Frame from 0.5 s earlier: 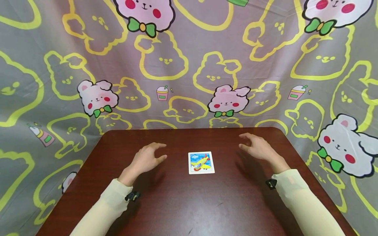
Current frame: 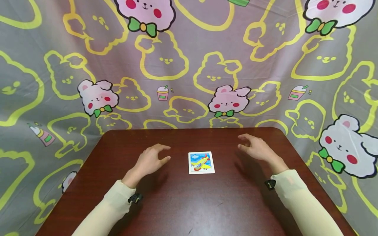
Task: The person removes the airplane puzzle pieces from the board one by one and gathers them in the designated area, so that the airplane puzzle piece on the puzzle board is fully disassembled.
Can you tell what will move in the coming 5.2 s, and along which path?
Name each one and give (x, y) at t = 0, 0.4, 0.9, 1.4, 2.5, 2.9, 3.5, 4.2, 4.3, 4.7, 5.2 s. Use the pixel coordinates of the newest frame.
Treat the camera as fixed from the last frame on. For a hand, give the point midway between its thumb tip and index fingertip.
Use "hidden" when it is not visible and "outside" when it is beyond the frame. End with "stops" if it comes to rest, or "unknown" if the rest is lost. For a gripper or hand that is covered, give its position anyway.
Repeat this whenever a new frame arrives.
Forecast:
left hand: (170, 153) (174, 158) (179, 161) (183, 163) (190, 168) (192, 169) (194, 171) (196, 173) stops
right hand: (238, 142) (238, 142) (236, 144) (233, 145) (225, 147) (221, 149) (214, 151) (208, 152) (207, 152) (204, 153) (201, 153)

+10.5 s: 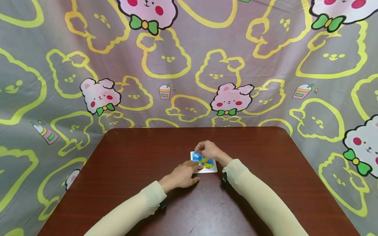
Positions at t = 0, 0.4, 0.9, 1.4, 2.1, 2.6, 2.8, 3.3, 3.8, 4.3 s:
blue puzzle piece with white cloud: (196, 155) (196, 156) (196, 155) (197, 155) (201, 153) (206, 152) (208, 151) (213, 152) (217, 153) (219, 154)
right hand: (198, 153) (197, 153) (196, 154) (197, 154) (202, 152) (207, 151) (209, 150) (215, 151) (219, 151) (221, 151)

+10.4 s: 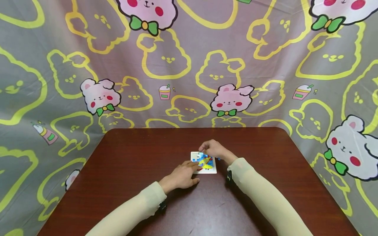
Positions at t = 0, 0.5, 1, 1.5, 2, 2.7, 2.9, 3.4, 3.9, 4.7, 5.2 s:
blue sky puzzle piece: (201, 155) (202, 155) (202, 155) (201, 155) (201, 154) (208, 155) (211, 154) (217, 154) (223, 153) (228, 154) (229, 155)
right hand: (202, 152) (202, 153) (203, 153) (202, 154) (203, 153) (210, 152) (213, 152) (218, 152) (224, 151) (230, 152) (230, 151)

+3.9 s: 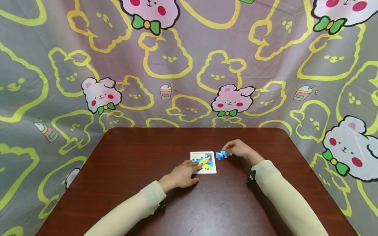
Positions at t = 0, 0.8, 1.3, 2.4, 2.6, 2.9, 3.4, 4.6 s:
right hand: (225, 151) (231, 152) (231, 152) (217, 152) (214, 153) (209, 155) stops

